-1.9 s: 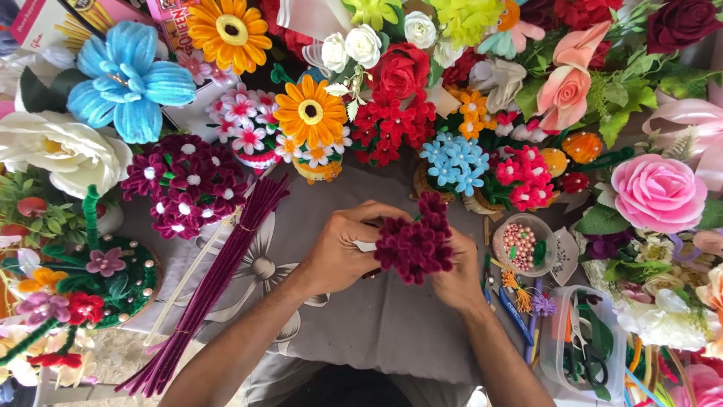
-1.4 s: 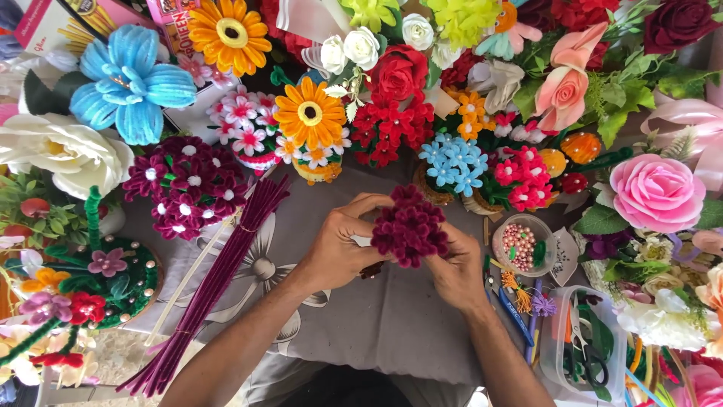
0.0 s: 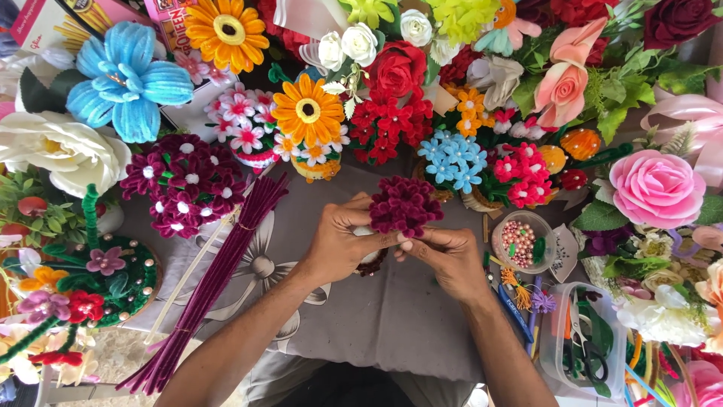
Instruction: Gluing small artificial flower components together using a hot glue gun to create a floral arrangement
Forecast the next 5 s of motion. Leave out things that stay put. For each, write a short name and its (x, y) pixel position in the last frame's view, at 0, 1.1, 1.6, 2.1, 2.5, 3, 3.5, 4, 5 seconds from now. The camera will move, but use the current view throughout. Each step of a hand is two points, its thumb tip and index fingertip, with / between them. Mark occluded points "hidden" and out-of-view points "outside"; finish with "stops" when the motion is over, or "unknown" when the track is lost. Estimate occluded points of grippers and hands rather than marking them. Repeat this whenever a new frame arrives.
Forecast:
burgundy pipe-cleaner flower bunch: (404, 206) (409, 212) (415, 213) (410, 249) (406, 252) (409, 225) (404, 225) (402, 220) (400, 209)
left hand: (405, 239)/(403, 225) (410, 236)/(398, 225) (407, 238)/(410, 235) (397, 273)/(394, 271) (405, 270)/(402, 268) (409, 243)/(405, 254) (410, 243)/(395, 255) (407, 234)/(390, 249) (409, 233)/(412, 236)
right hand: (404, 244)/(399, 232) (407, 244)/(406, 231) (403, 244)/(402, 244) (408, 273)/(409, 273) (410, 273)/(407, 271) (404, 254)/(400, 239) (405, 255)/(401, 238) (405, 249)/(400, 238) (402, 246)/(397, 242)

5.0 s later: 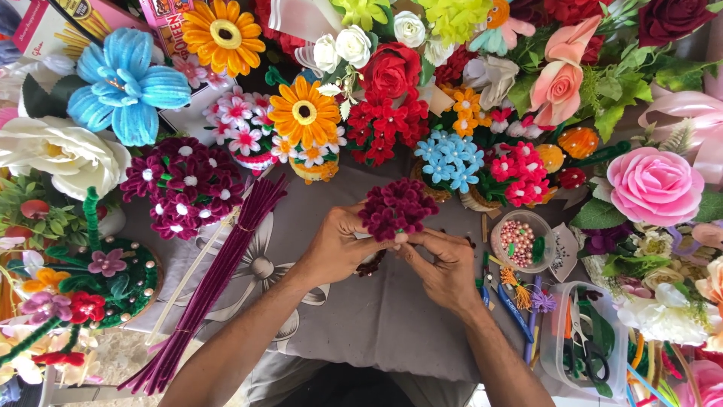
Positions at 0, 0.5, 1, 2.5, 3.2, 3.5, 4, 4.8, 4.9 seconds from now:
burgundy pipe-cleaner flower bunch: (396, 209) (400, 215) (404, 225) (407, 233) (405, 227) (402, 221) (400, 216) stops
left hand: (405, 233)/(407, 236) (405, 242)/(410, 236) (392, 249)/(396, 247) (393, 233)/(401, 230) (392, 234)/(400, 234) (392, 230)/(395, 240) (390, 232)/(394, 236) stops
right hand: (399, 246)/(394, 242) (397, 247)/(391, 240) (399, 253)/(392, 241) (409, 249)/(407, 243) (406, 245)/(406, 256) (397, 238)/(396, 256) (398, 236)/(392, 249) (398, 233)/(398, 255) (399, 232)/(400, 256)

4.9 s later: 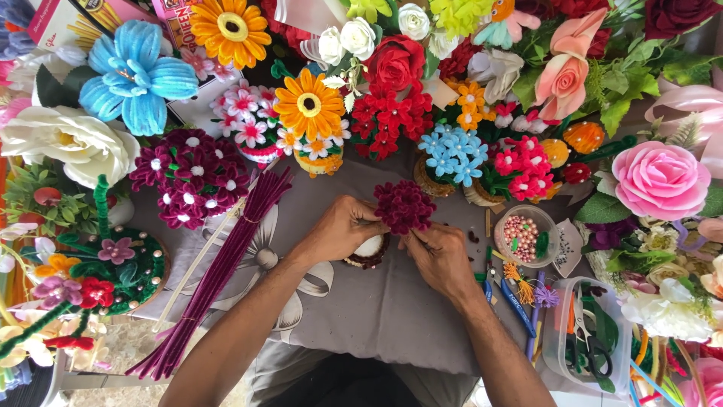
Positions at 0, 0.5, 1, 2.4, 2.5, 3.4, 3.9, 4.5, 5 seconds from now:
right hand: (401, 224)/(402, 247) (406, 225)/(397, 236) (420, 233)/(408, 231) (452, 211)/(445, 199) (455, 210)/(448, 199) (451, 210)/(446, 198) (444, 216)/(437, 207) (439, 222)/(432, 210) (438, 224)/(432, 212)

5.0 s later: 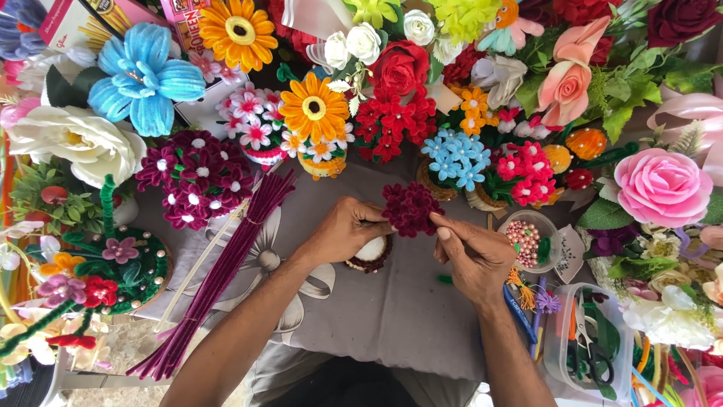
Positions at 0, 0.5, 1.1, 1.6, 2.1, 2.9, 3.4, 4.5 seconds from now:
burgundy pipe-cleaner flower bunch: (411, 209) (411, 209) (411, 207) (401, 193) (395, 183) (393, 175) (396, 182) (407, 200)
left hand: (399, 226)/(407, 218) (397, 225)/(406, 219) (396, 226)/(405, 217) (385, 216)/(393, 207) (394, 210)/(401, 198) (398, 211)/(402, 199) (396, 217)/(399, 206) (395, 233)/(406, 230)
right hand: (442, 228)/(436, 216) (450, 222)/(443, 211) (452, 219)/(446, 209) (452, 220)/(453, 205) (414, 228)/(409, 226) (409, 229)/(405, 216) (395, 226)/(395, 213) (397, 233)/(390, 242)

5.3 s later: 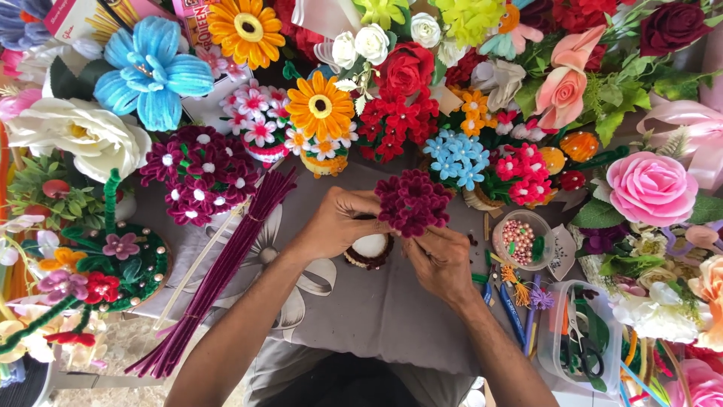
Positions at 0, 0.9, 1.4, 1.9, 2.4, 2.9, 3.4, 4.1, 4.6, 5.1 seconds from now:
burgundy pipe-cleaner flower bunch: (411, 203) (412, 201) (406, 199) (401, 206) (376, 223) stops
left hand: (399, 227)/(404, 217) (402, 217)/(407, 209) (409, 229)/(412, 223) (394, 234)/(396, 227) (368, 241)/(370, 238) stops
right hand: (408, 233)/(399, 229) (407, 226)/(400, 229) (400, 235)/(391, 236) (390, 241)/(387, 244) (396, 236)/(390, 234) (397, 235)/(391, 231) (397, 236)/(391, 233) (398, 235)/(392, 233) (397, 234)/(392, 238) (398, 234)/(391, 229)

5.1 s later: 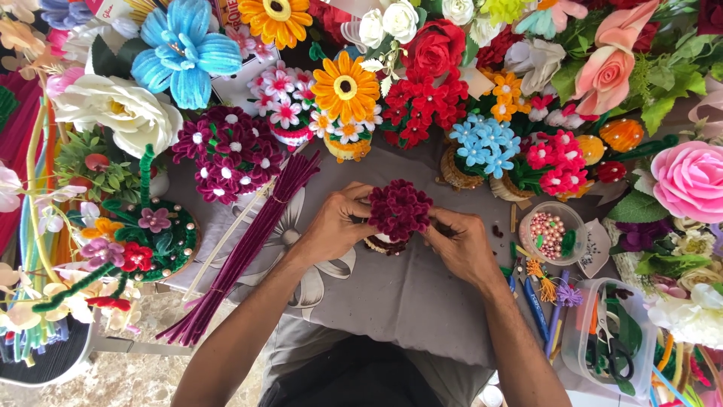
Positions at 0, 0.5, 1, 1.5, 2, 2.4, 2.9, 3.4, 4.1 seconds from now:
burgundy pipe-cleaner flower bunch: (399, 209) (397, 207) (393, 200) (391, 198) (421, 226) (428, 231) (407, 188) (406, 184) (404, 191)
left hand: (389, 225)/(393, 221) (389, 224)/(392, 221) (389, 219)/(391, 220) (391, 214)/(392, 217) (412, 235)/(411, 236) (419, 238)/(421, 242) (407, 215)/(411, 210) (399, 209)/(403, 204) (397, 213)/(397, 211)
right hand: (419, 219)/(412, 215) (418, 220)/(409, 213) (416, 219)/(409, 209) (415, 222)/(415, 203) (416, 248)/(416, 234) (421, 244)/(421, 247) (416, 218)/(419, 207) (399, 203)/(406, 200) (398, 220)/(404, 218)

